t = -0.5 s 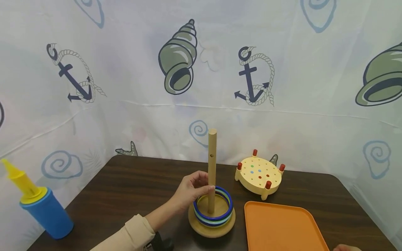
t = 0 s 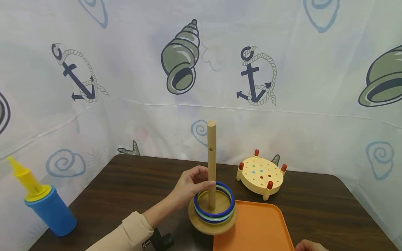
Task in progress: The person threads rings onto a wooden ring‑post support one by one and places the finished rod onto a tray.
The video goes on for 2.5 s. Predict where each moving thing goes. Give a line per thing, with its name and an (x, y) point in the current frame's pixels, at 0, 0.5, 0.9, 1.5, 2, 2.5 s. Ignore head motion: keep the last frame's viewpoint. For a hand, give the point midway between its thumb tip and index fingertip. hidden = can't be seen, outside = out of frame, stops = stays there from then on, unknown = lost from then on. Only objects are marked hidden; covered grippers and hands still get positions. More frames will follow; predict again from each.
wooden ring post with stacked rings: (212, 197) (212, 202) (210, 205) (206, 205) (204, 205) (203, 205)
orange plastic tray: hidden (226, 232) (211, 228) (206, 219) stops
left hand: (208, 178) (209, 183) (207, 187) (204, 187) stops

